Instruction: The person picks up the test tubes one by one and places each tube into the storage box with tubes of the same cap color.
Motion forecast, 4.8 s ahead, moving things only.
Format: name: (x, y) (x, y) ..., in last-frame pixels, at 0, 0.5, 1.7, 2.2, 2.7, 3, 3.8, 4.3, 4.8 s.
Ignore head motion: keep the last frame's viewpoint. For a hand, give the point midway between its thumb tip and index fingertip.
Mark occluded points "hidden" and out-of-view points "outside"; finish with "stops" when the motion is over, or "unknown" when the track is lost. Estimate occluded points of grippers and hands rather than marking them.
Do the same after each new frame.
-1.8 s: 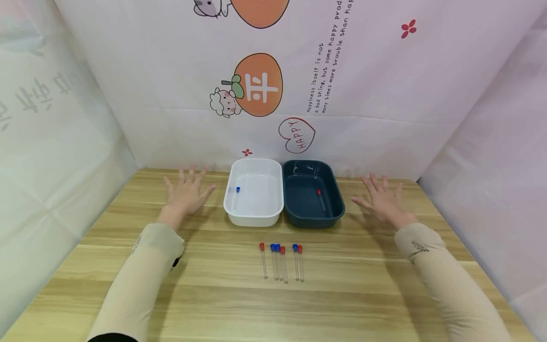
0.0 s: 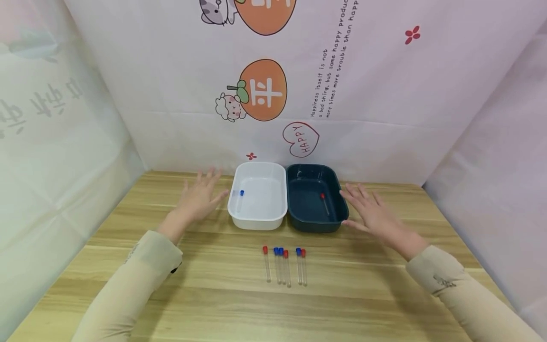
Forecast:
red-capped test tube: (304, 267) (304, 267) (304, 267) (304, 267) (304, 267) (305, 266) (306, 267) (308, 265) (313, 260)
left hand: (230, 179) (236, 187) (244, 198) (245, 202) unknown
right hand: (347, 206) (329, 221) (309, 248) (307, 253) (308, 263) (308, 264) (310, 265) (312, 262) (317, 259)

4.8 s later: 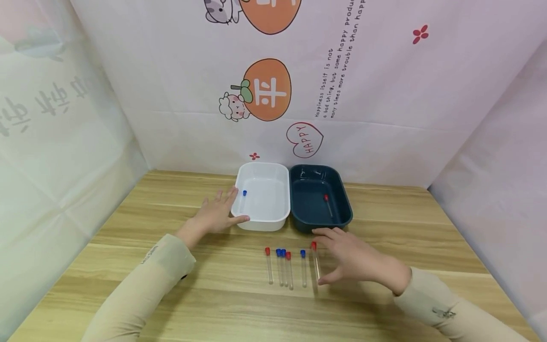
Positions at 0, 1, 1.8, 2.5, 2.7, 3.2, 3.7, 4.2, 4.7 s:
red-capped test tube: (316, 262) (319, 232) (315, 211) (307, 198) (305, 198) (303, 200) (298, 202) (298, 204) (296, 207)
right hand: (320, 261) (322, 231) (319, 209) (312, 199) (310, 199) (308, 200) (303, 202) stops

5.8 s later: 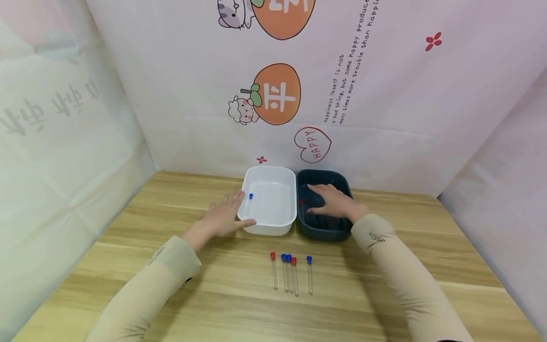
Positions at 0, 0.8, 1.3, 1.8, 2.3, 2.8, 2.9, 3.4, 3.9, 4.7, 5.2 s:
right hand: (314, 198) (323, 195) (325, 207) (327, 226) (324, 248) (318, 265) (317, 266) (315, 271) (315, 273) (311, 274) (313, 269)

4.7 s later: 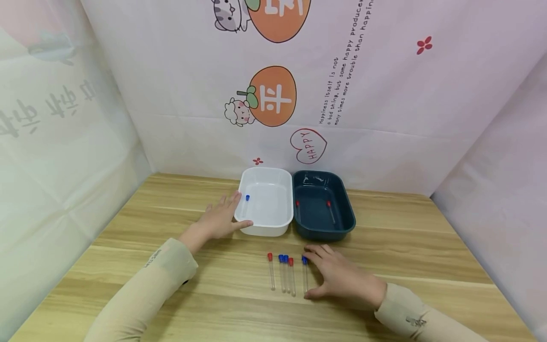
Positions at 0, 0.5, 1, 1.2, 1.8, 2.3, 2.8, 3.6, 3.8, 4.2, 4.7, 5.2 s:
blue-capped test tube: (305, 276) (306, 271) (306, 260) (306, 256) (305, 232) (291, 221) (275, 213) (263, 208) (262, 208) (261, 205) (255, 206) (254, 206)
right hand: (308, 274) (309, 268) (310, 257) (309, 253) (308, 230) (295, 219) (278, 212) (268, 208) (267, 207) (265, 204) (260, 206) (259, 205)

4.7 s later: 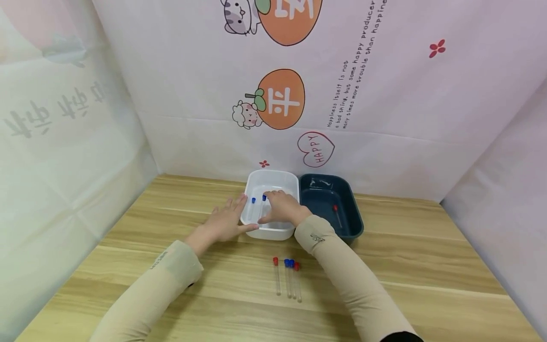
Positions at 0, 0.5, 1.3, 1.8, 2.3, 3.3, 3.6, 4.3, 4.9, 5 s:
right hand: (266, 208) (265, 208) (262, 210) (261, 210) (267, 205) (273, 200) (280, 203) (299, 223) (308, 251) (309, 255)

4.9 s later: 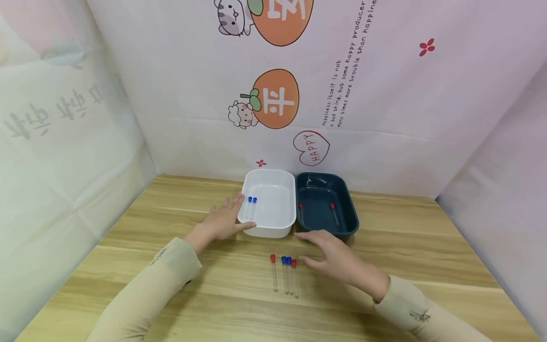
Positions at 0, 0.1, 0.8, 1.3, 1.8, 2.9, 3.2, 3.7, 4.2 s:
red-capped test tube: (296, 278) (296, 278) (296, 278) (296, 278) (295, 279) (301, 275) (304, 268) (315, 245) (322, 224)
right hand: (304, 247) (305, 252) (305, 273) (300, 276) (298, 277) (304, 270) (307, 265) (320, 243) (326, 222)

